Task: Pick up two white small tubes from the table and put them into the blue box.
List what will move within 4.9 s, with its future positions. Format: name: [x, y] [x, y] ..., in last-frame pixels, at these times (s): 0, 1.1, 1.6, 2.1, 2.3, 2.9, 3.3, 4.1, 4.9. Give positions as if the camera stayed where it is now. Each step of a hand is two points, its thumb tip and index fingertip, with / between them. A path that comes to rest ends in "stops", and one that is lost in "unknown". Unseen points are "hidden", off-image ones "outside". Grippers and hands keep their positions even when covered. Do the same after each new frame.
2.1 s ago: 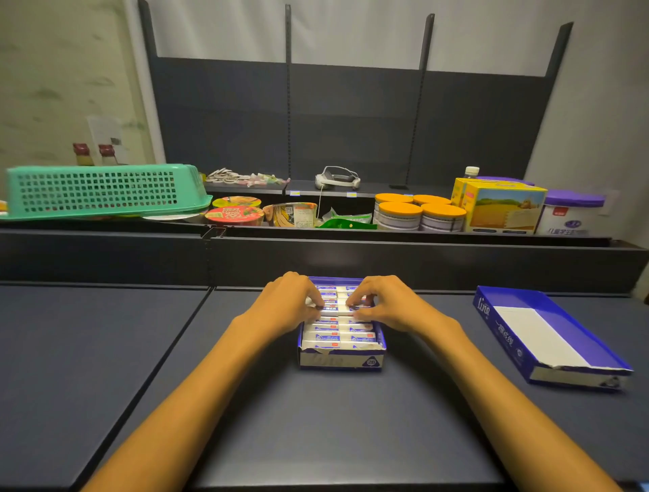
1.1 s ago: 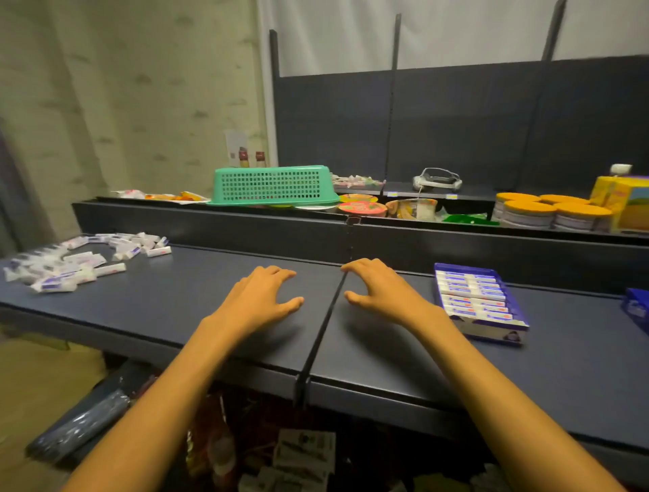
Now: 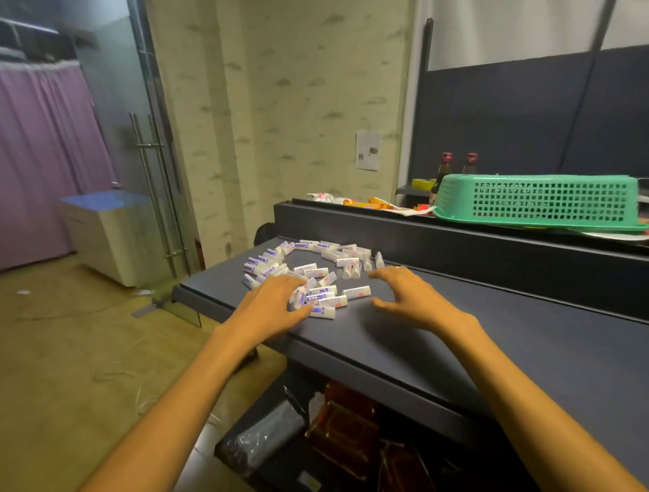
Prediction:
small white tube with blue label: hidden [318, 268] [313, 258] [325, 256] [324, 257] [353, 272] [478, 326] outside outside
small white tube with blue label: [357, 293] [357, 293] [358, 293] [368, 293] [375, 289] [417, 305] [610, 397] hidden outside
left hand: [312, 306]/[306, 278] [315, 273]/[322, 264] [314, 263]/[321, 254] [327, 259]/[332, 249] [326, 263]/[332, 252] [353, 279]/[359, 270] [476, 336]/[489, 328] outside outside
right hand: [370, 299]/[366, 272] [364, 286]/[368, 272] [355, 298]/[352, 292] [363, 302]/[368, 295] [371, 299]/[372, 291] [414, 318]/[411, 298] [613, 426]/[596, 381] unknown

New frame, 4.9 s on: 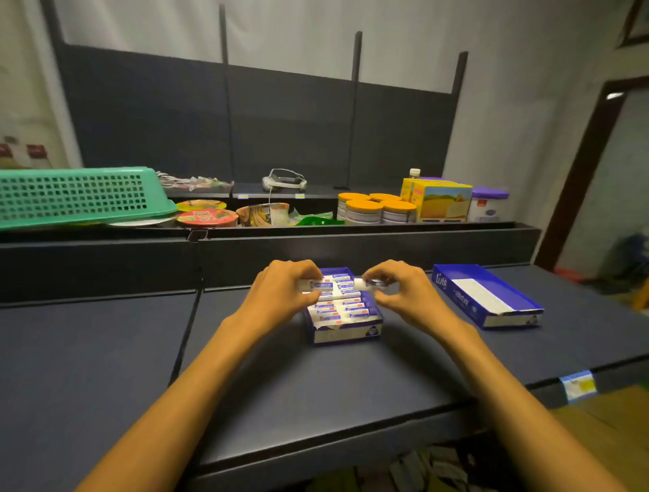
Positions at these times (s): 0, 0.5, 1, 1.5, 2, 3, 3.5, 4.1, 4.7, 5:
small white tube with blue label: [317, 285] [324, 293] [321, 301] [321, 303] [322, 301] hidden hidden hidden hidden hidden
small white tube with blue label: [371, 284] [351, 283] [351, 286] [346, 296] [346, 299] hidden hidden hidden hidden hidden
left hand: [320, 293]/[319, 276] [328, 299]/[323, 288] [325, 305]/[320, 294] [324, 304]/[322, 293] [323, 305]/[321, 295] [254, 308]/[241, 279] outside unknown
right hand: [370, 294]/[365, 275] [355, 291]/[347, 278] [355, 292]/[346, 279] [349, 300]/[338, 288] [348, 302]/[338, 290] [311, 290]/[301, 271] outside outside outside outside

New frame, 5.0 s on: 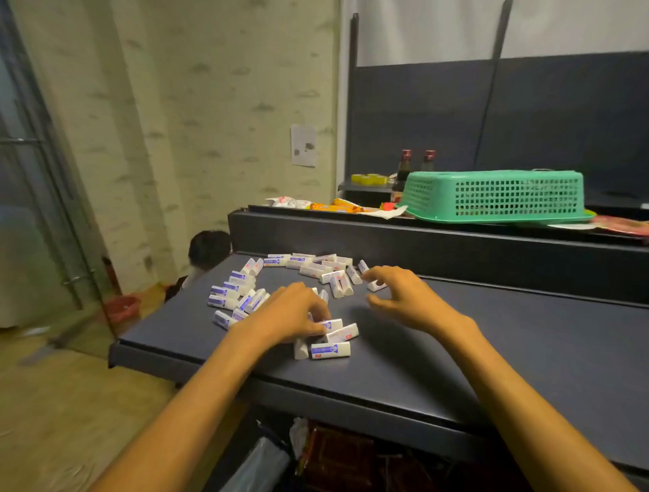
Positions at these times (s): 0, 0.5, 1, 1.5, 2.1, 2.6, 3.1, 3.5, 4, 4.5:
small white tube with blue label: [329, 326] [326, 296] [318, 286] [327, 280] [327, 277] [308, 283] [333, 289] [464, 334] outside outside
small white tube with blue label: [342, 334] [342, 334] [342, 334] [367, 301] [385, 289] [365, 292] [392, 303] [559, 369] outside outside
left hand: [326, 327]/[328, 320] [331, 311]/[334, 297] [325, 291]/[332, 278] [335, 286]/[340, 271] [335, 283]/[340, 270] [316, 288]/[323, 274] [327, 297]/[343, 283] [451, 345]/[473, 335] outside outside
right hand: [365, 295]/[360, 276] [385, 308]/[385, 292] [349, 334]/[344, 325] [366, 306]/[366, 295] [383, 287]/[385, 281] [360, 303]/[356, 285] [392, 318]/[386, 296] [553, 387]/[547, 359] outside outside

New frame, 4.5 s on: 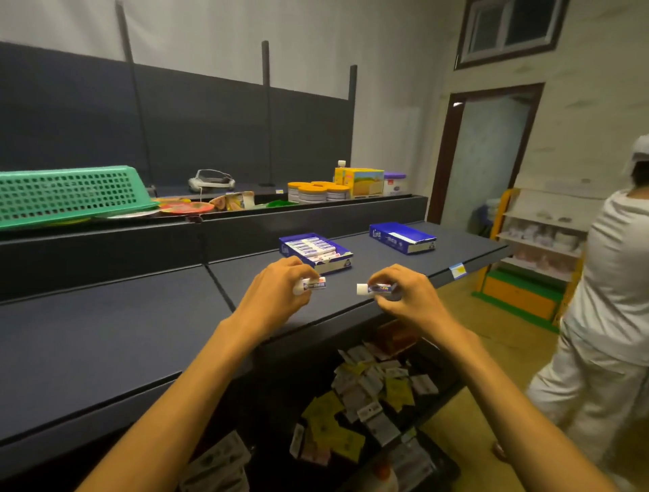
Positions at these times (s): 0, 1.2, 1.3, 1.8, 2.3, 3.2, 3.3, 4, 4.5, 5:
small white tube with blue label: [311, 284] [310, 252] [310, 253] [312, 256] [312, 258] hidden hidden hidden hidden hidden
small white tube with blue label: [374, 289] [334, 240] [334, 240] [331, 245] [331, 251] hidden hidden hidden hidden hidden
left hand: [312, 292]/[317, 271] [314, 257]/[312, 248] [313, 257]/[311, 249] [313, 257]/[310, 251] [313, 256]/[311, 250] [296, 251]/[286, 236] [285, 260]/[272, 244] outside outside outside
right hand: [374, 301]/[369, 286] [331, 246]/[327, 239] [330, 245]/[326, 239] [328, 249]/[323, 242] [327, 254]/[319, 247] [325, 238]/[315, 229] [316, 243]/[304, 233] [75, 372]/[45, 340] outside outside

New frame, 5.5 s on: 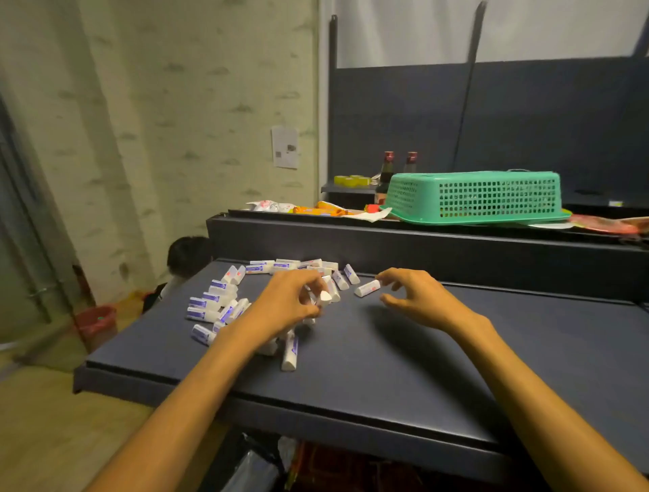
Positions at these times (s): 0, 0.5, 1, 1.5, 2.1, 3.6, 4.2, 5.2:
small white tube with blue label: [312, 297] [301, 278] [311, 273] [318, 277] [430, 311] outside outside outside
small white tube with blue label: [367, 288] [366, 290] [371, 297] [380, 283] [528, 337] outside outside outside
left hand: [322, 313]/[325, 296] [303, 284]/[306, 273] [312, 279]/[316, 265] [318, 284]/[321, 271] [430, 321]/[432, 307] outside outside outside
right hand: [380, 297]/[374, 279] [353, 292]/[353, 278] [370, 302]/[369, 290] [378, 296]/[372, 278] [531, 360]/[524, 333] outside outside outside

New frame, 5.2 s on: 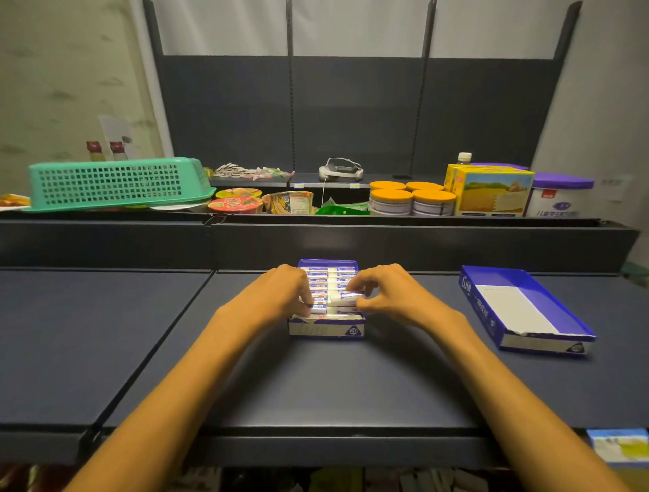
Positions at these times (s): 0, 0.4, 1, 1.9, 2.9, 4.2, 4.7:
left hand: [310, 310]/[314, 297] [310, 311]/[314, 297] [311, 309]/[317, 299] [280, 289]/[277, 259] outside outside outside
right hand: [352, 300]/[347, 284] [345, 307]/[341, 293] [345, 309]/[340, 297] [332, 276]/[329, 258] outside outside outside

